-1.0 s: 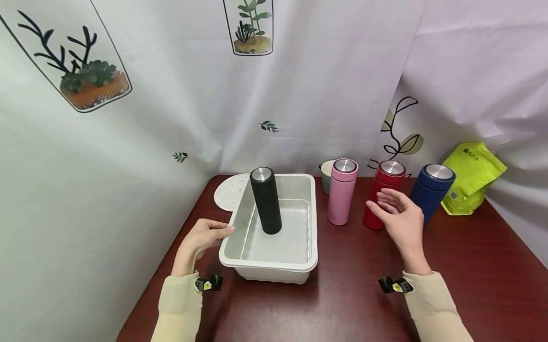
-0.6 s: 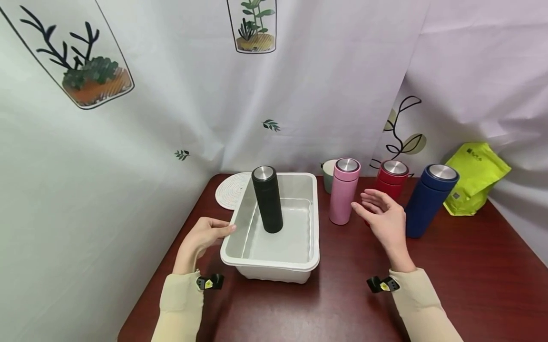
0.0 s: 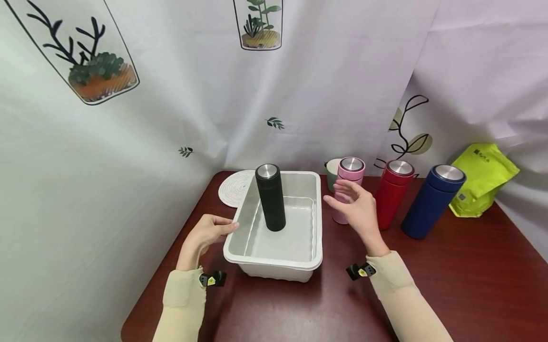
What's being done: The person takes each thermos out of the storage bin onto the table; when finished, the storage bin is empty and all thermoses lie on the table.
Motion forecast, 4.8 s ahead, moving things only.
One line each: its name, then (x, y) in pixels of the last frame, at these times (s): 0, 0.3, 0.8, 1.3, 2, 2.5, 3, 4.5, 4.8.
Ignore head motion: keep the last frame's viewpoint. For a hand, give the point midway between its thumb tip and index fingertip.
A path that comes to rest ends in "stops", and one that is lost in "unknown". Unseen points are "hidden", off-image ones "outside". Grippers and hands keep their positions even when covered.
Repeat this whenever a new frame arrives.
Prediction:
black thermos: (271, 198) (271, 198) (271, 198) (271, 198) (271, 198) (270, 198) (273, 200) (291, 188) (295, 186)
right hand: (329, 190) (314, 189) (299, 190) (286, 190) (272, 193) (267, 195) (267, 199) (289, 190) (294, 188)

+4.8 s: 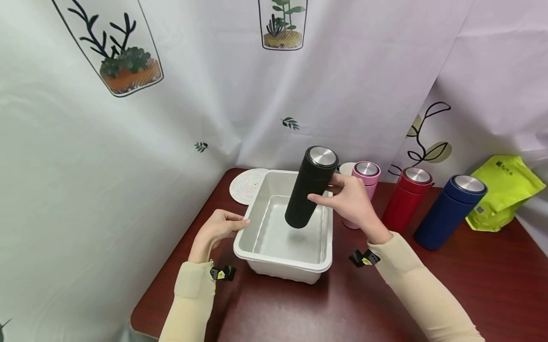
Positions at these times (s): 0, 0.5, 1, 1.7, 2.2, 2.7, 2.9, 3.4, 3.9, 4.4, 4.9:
black thermos: (310, 187) (319, 184) (344, 177) (385, 178) (405, 190) (416, 205) (422, 209) (441, 220) (455, 227) (477, 233) (505, 234)
right hand: (309, 189) (320, 190) (346, 184) (389, 187) (407, 201) (419, 213) (426, 219) (443, 230) (459, 239) (482, 243) (508, 241)

